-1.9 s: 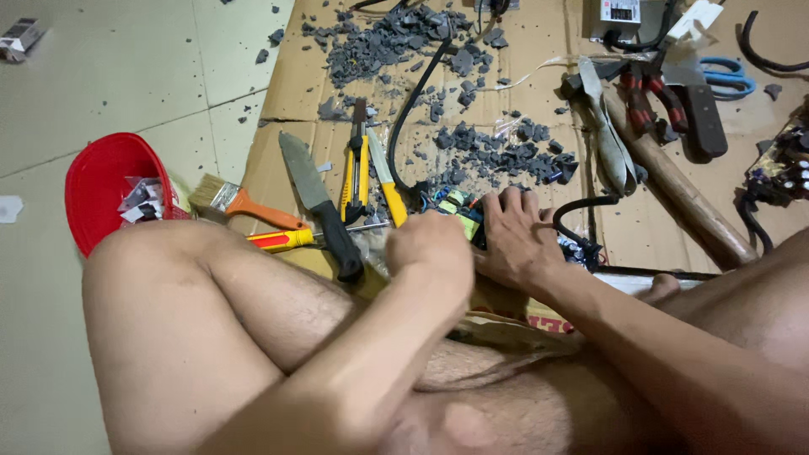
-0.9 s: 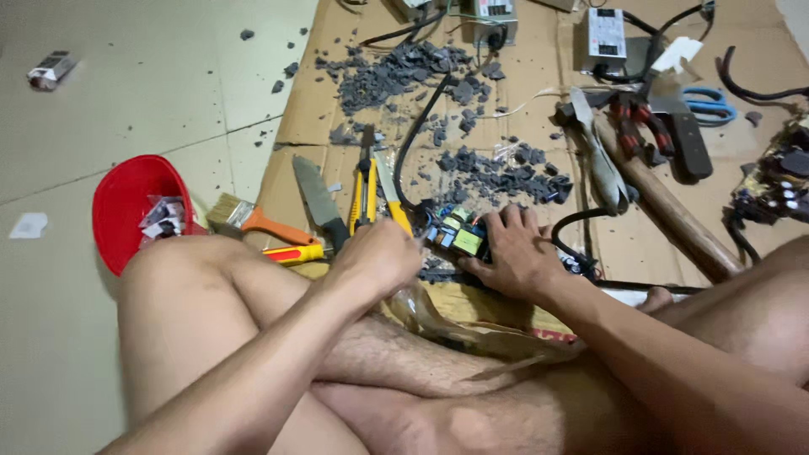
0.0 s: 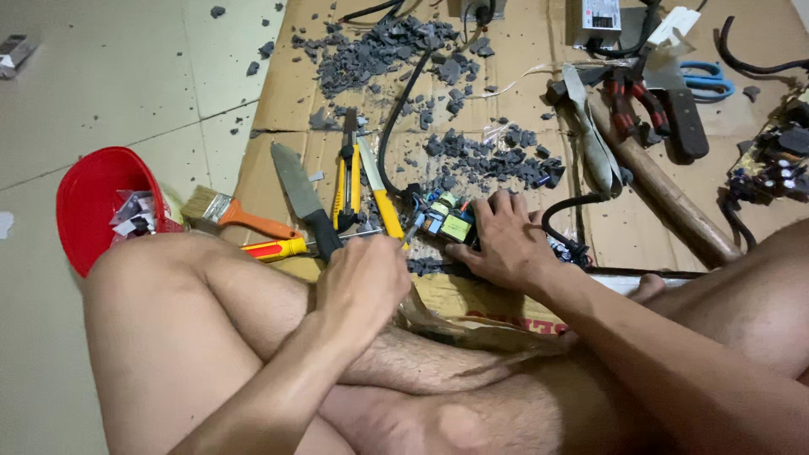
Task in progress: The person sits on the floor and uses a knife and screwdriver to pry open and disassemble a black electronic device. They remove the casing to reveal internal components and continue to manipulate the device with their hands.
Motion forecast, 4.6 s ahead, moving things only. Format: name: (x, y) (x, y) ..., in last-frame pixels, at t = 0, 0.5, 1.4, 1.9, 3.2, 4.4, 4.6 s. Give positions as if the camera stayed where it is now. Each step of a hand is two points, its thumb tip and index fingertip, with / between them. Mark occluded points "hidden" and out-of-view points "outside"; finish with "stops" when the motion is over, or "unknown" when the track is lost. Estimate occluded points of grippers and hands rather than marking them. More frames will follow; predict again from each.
black circuit board device with cables: (465, 227) (465, 231) (480, 213) (479, 213) (465, 250) stops
small amber-handled screwdriver: (407, 239) (412, 240) (412, 255) (427, 219) (397, 256) (393, 260) (398, 255)
left hand: (403, 265)/(405, 276) (412, 259)/(411, 262) (416, 293)/(406, 294) (429, 248)/(429, 258) (393, 269)/(400, 279) (380, 260)/(391, 269) (390, 281)/(386, 280)
right hand: (451, 248)/(475, 214) (453, 250)/(475, 217) (460, 232)/(488, 200) (460, 227)/(488, 198) (452, 277)/(472, 229) (453, 275)/(471, 230) (458, 273)/(474, 232)

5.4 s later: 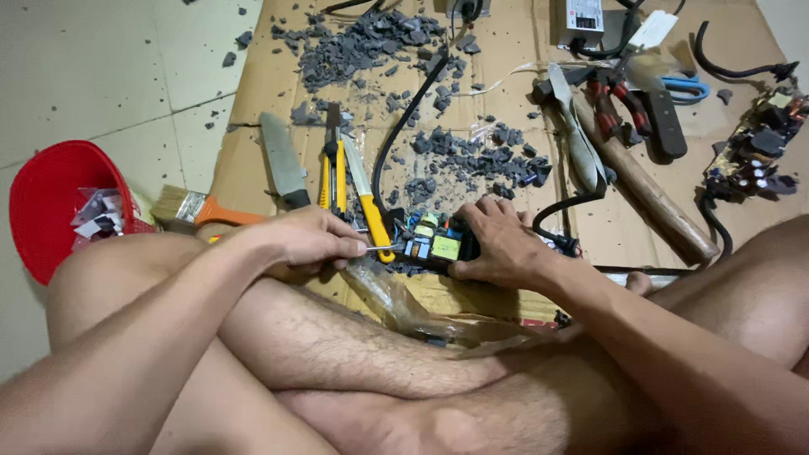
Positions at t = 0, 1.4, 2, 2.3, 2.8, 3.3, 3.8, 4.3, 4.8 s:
black circuit board device with cables: (458, 245) (471, 232) (480, 225) (479, 226) (470, 230) (470, 235) (469, 239) (467, 238) (464, 244)
small amber-handled screwdriver: (369, 249) (397, 207) (392, 191) (385, 201) (374, 221) (396, 226) (408, 230) (350, 196) (380, 223)
left hand: (360, 252)/(366, 247) (420, 238)/(405, 247) (414, 228)/(407, 226) (413, 228)/(410, 233) (405, 226)/(405, 238) (395, 258)/(394, 222) (396, 252)/(400, 238) (362, 225)/(365, 224) (402, 263)/(390, 241)
right hand: (455, 272)/(460, 222) (464, 262)/(470, 205) (473, 260)/(475, 204) (471, 262)/(470, 205) (464, 266)/(464, 207) (461, 266)/(464, 211) (461, 267)/(463, 211) (466, 265)/(468, 215) (461, 269)/(463, 217)

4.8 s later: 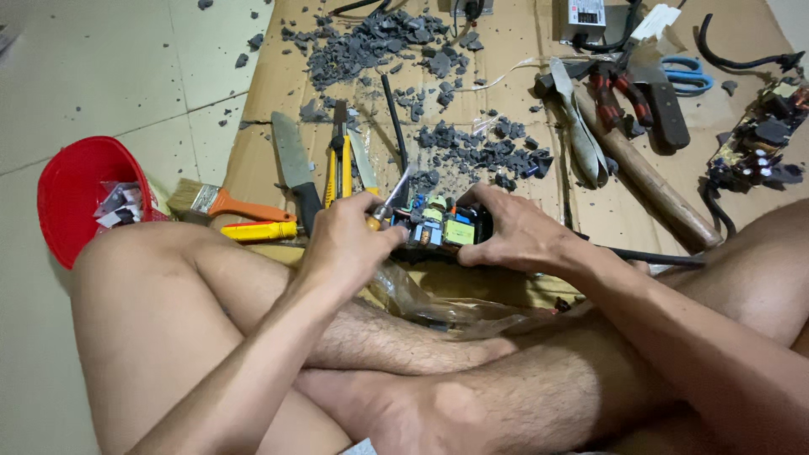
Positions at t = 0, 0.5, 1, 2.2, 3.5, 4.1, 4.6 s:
black circuit board device with cables: (465, 229) (463, 228) (456, 223) (454, 226) (449, 232) stops
small amber-handled screwdriver: (384, 206) (386, 205) (379, 242) stops
left hand: (404, 244)/(394, 225) (401, 234)/(392, 236) (371, 260)/(386, 262) (378, 240)/(382, 254) (374, 245)/(390, 245) stops
right hand: (462, 253)/(466, 205) (455, 252)/(462, 207) (439, 241)/(457, 203) (435, 245)/(455, 203) (436, 254)/(449, 207) stops

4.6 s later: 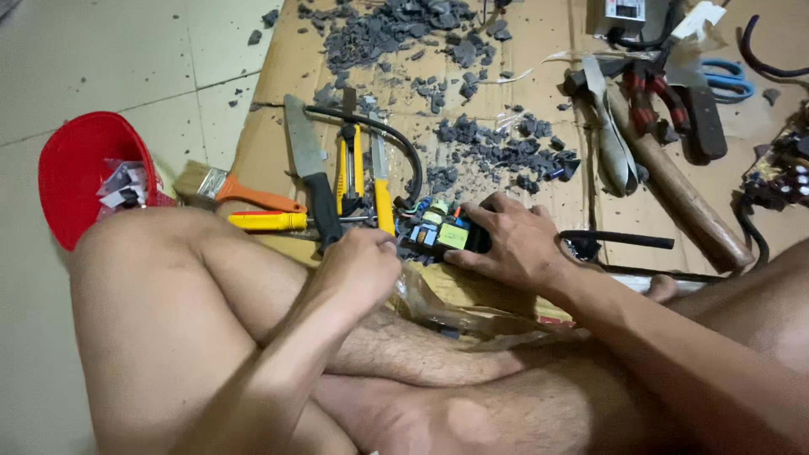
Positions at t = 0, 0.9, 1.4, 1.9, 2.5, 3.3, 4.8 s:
left hand: (389, 252)/(404, 251) (397, 263)/(406, 252) (389, 252)/(395, 259) (353, 279)/(361, 264) (363, 282)/(381, 275) (358, 278)/(378, 267) (380, 272)/(385, 265)

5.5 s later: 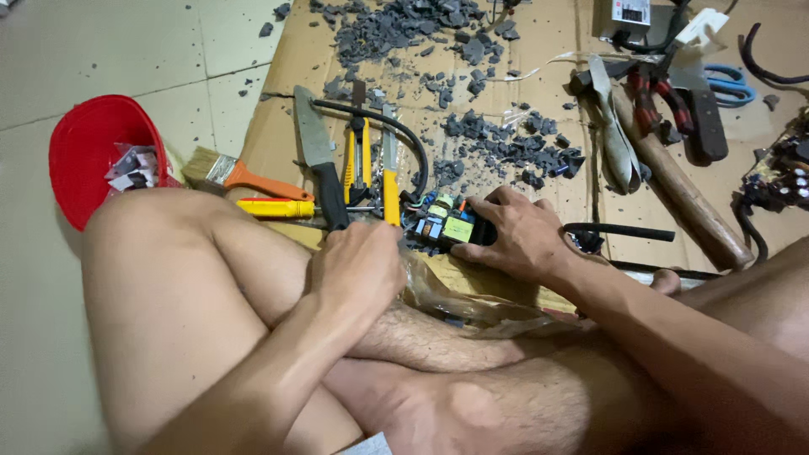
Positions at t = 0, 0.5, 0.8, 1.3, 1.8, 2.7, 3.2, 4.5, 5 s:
left hand: (387, 261)/(398, 252) (386, 237)/(391, 233) (386, 246)/(400, 243) (399, 250)/(403, 242) (384, 248)/(396, 236) (386, 252)/(394, 245) (383, 246)/(393, 236) (389, 255)/(399, 257) (388, 253)/(397, 241)

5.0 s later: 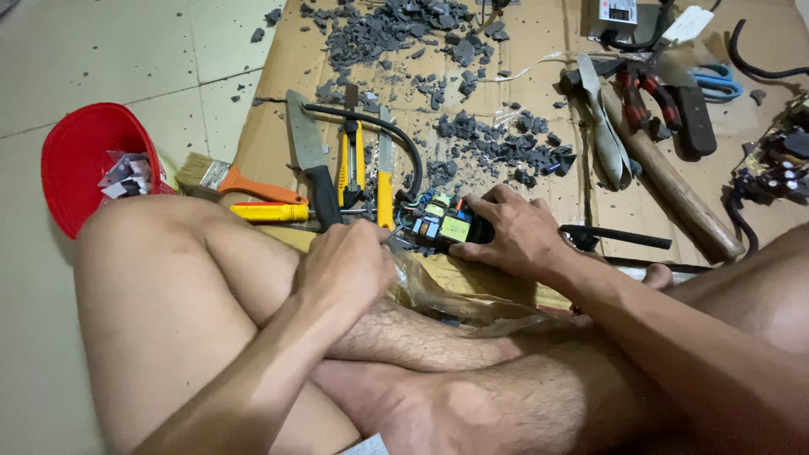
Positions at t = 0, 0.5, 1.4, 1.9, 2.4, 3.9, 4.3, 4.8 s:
black circuit board device with cables: (465, 229) (466, 228) (467, 235) (462, 237) (463, 240) (462, 245) (467, 239) (468, 238)
small amber-handled screwdriver: (391, 236) (395, 227) (379, 243) (385, 238) (393, 246) (382, 244) (393, 245) (407, 239)
left hand: (381, 254)/(391, 243) (387, 254)/(400, 245) (370, 253)/(389, 262) (375, 243)/(389, 251) (383, 254)/(395, 257) (367, 253)/(385, 255) (380, 245)/(393, 250) (403, 252)/(391, 250)
right hand: (456, 253)/(469, 203) (453, 252)/(465, 201) (464, 252)/(466, 211) (486, 261)/(467, 235) (464, 263)/(469, 215) (489, 179)/(493, 153) (456, 253)/(484, 208) (458, 251)/(486, 214)

